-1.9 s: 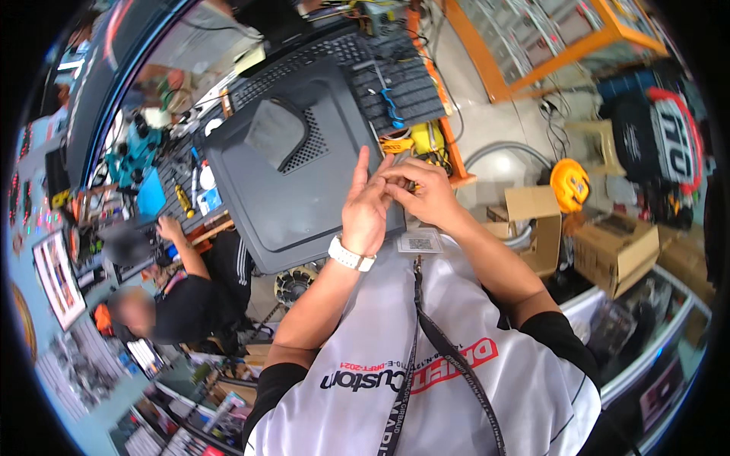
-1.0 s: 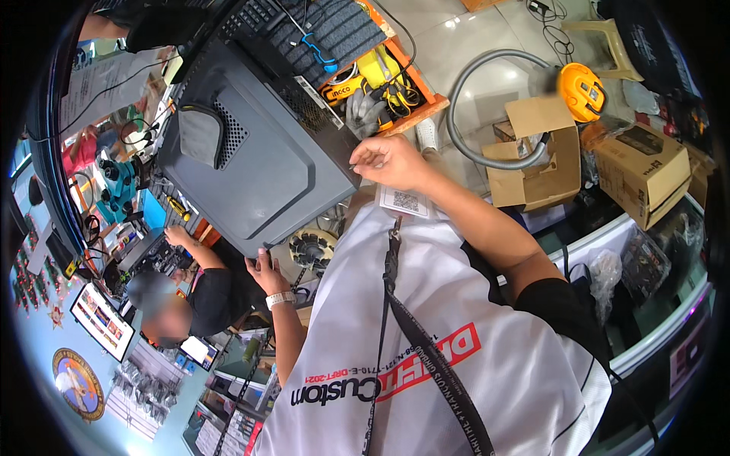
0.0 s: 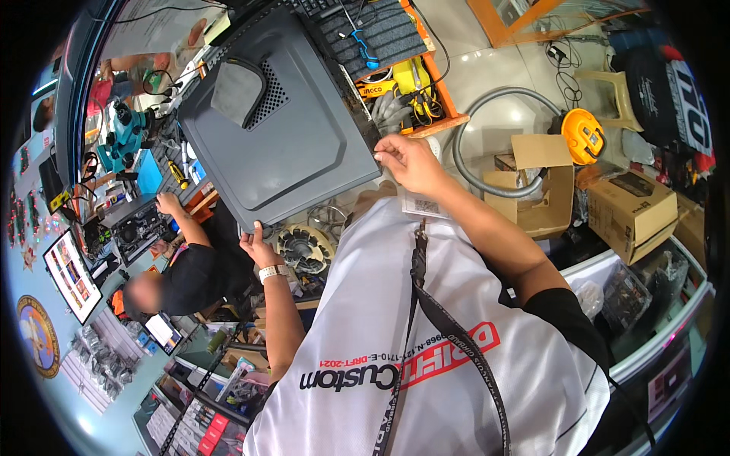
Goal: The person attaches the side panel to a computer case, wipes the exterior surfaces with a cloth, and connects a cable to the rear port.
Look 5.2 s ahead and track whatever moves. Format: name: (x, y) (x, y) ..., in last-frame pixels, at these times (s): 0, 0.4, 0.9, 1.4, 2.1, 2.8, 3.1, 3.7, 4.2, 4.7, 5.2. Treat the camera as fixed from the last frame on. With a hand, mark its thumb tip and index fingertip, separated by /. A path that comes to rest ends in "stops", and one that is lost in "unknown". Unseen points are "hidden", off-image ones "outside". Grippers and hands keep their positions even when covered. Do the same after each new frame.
gray cleaning cloth: (238, 92) (238, 92) (238, 92) (238, 92) (238, 92) (264, 81) (250, 74) (256, 38) (278, 15) (262, 95) (283, 132)
left hand: (254, 223)/(246, 229) (296, 214)/(271, 206) (358, 182)/(360, 148) (364, 183)/(364, 148) (291, 174)/(271, 156) (287, 100)/(272, 78) (227, 150)/(206, 136) (242, 198)/(233, 190) stops
right hand: (377, 156)/(379, 150) (379, 151)/(379, 148) (375, 167)/(375, 160) (371, 160)/(377, 160) (384, 144)/(395, 153) (375, 122)/(382, 115) (267, 96)/(253, 79) (272, 37)/(264, 31) (296, 29)/(291, 11) (270, 98)/(260, 75) (288, 145)/(269, 116)

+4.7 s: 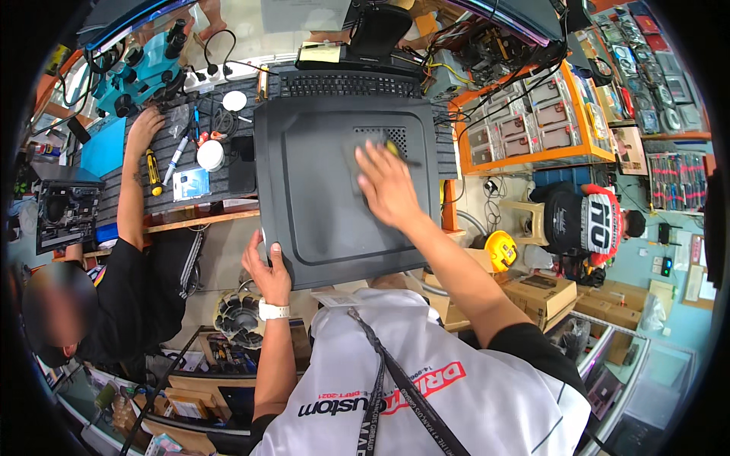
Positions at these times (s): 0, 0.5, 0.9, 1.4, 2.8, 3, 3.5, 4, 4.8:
gray cleaning cloth: (372, 157) (385, 201) (397, 216) (301, 137) (279, 184) (297, 241) (304, 241) (334, 250) (429, 165)
left hand: (276, 244)/(258, 232) (276, 243)/(255, 230) (281, 242)/(255, 229) (272, 251)/(254, 233) (251, 261)/(242, 243) (253, 258)/(243, 241) (252, 246)/(247, 232) (254, 244)/(244, 233) (271, 244)/(251, 235)
right hand: (377, 165)/(376, 138) (376, 215)/(374, 180) (381, 237)/(381, 207) (302, 175)/(295, 144) (282, 217)/(269, 183) (303, 269)/(286, 244) (312, 274)/(301, 249) (334, 281)/(324, 260) (431, 178)/(434, 160)

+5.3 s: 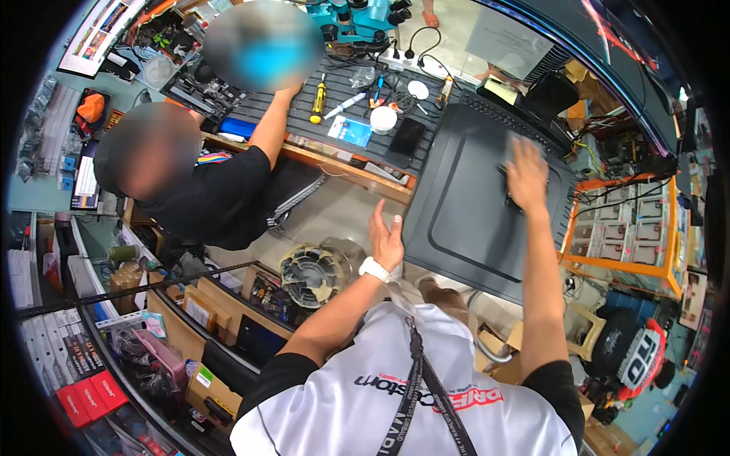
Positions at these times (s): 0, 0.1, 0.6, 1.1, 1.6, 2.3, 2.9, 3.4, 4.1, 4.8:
gray cleaning cloth: (517, 150) (483, 136) (456, 126) (458, 121) (446, 129) (466, 119) (463, 117) (557, 217) (458, 106) (468, 100)
left hand: (397, 217)/(381, 200) (396, 217)/(379, 200) (392, 216)/(374, 200) (390, 215)/(377, 198) (411, 218)/(380, 198) stops
right hand: (509, 167)/(514, 144) (476, 161)/(481, 134) (442, 149)/(446, 123) (447, 140)/(449, 116) (446, 150)/(442, 125) (474, 134)/(468, 119) (463, 129)/(459, 111) (553, 223)/(561, 209) (463, 111)/(459, 95) (464, 97)/(468, 96)

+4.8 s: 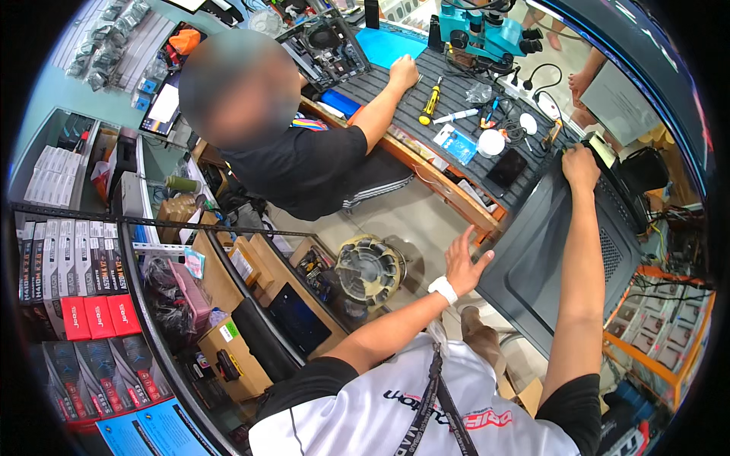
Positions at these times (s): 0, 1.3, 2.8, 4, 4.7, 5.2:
gray cleaning cloth: (574, 150) (602, 301) (589, 338) (558, 344) (532, 337) (511, 310)
left hand: (490, 254)/(470, 226) (488, 255)/(470, 228) (483, 263)/(474, 224) (478, 257)/(475, 225) (476, 241)/(474, 209) (476, 243)/(476, 205)
right hand: (571, 147)/(574, 146) (601, 306)/(610, 295) (588, 333)/(599, 318) (525, 352)/(533, 338) (521, 334)/(533, 333) (511, 307)/(514, 309)

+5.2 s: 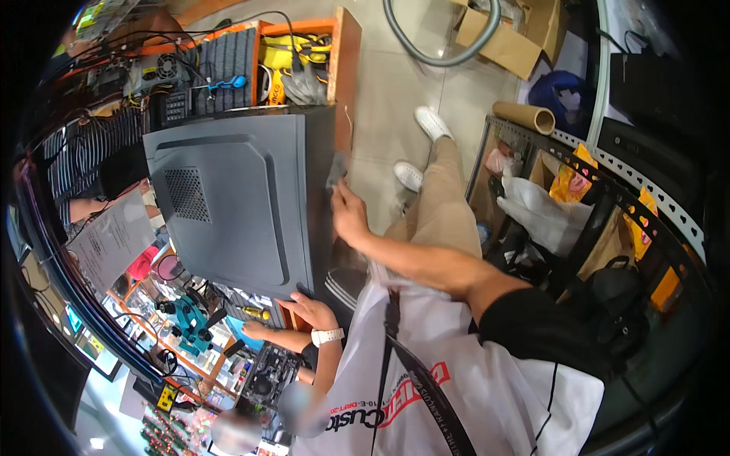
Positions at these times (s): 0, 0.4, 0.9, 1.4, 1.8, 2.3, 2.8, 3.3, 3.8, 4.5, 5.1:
gray cleaning cloth: (336, 171) (330, 97) (248, 101) (208, 98) (211, 113) (216, 115) (169, 130) (144, 151) (165, 180) (167, 166) (158, 176)
left hand: (291, 294)/(273, 293) (297, 285)/(275, 287) (290, 298)/(287, 292) (295, 307)/(296, 306) (298, 306)/(299, 309) (302, 304)/(303, 311) (302, 294)/(300, 303) (296, 291)/(298, 292) (299, 292)/(302, 289) (301, 295)/(303, 293) (301, 301)/(302, 302)
right hand: (330, 182)/(335, 164) (332, 99)/(327, 89) (247, 107)/(244, 107) (220, 99)/(209, 104) (216, 105)/(200, 117) (218, 110)/(217, 114) (184, 132)/(174, 140) (161, 169)/(155, 167) (162, 169)/(156, 169) (174, 157)/(168, 154) (160, 184)/(162, 177)

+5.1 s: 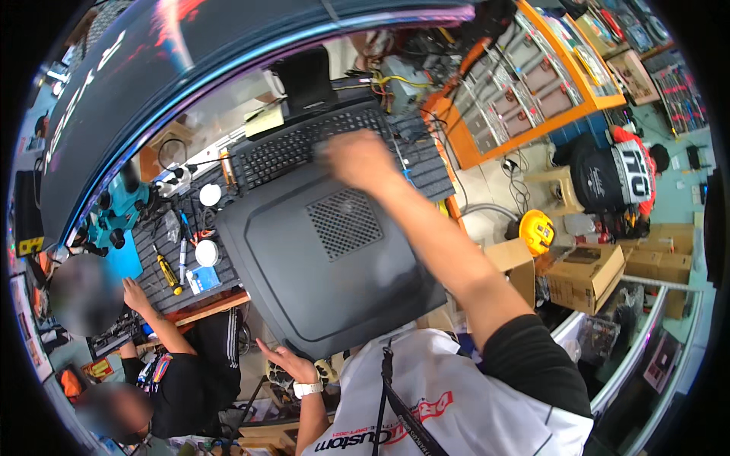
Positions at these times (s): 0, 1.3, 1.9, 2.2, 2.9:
gray cleaning cloth: (326, 152) (247, 263) (222, 202) (226, 201) (256, 259)
right hand: (321, 159)/(323, 155) (254, 261)/(234, 252) (236, 218)/(237, 201) (240, 218)/(241, 202) (279, 277)/(262, 266)

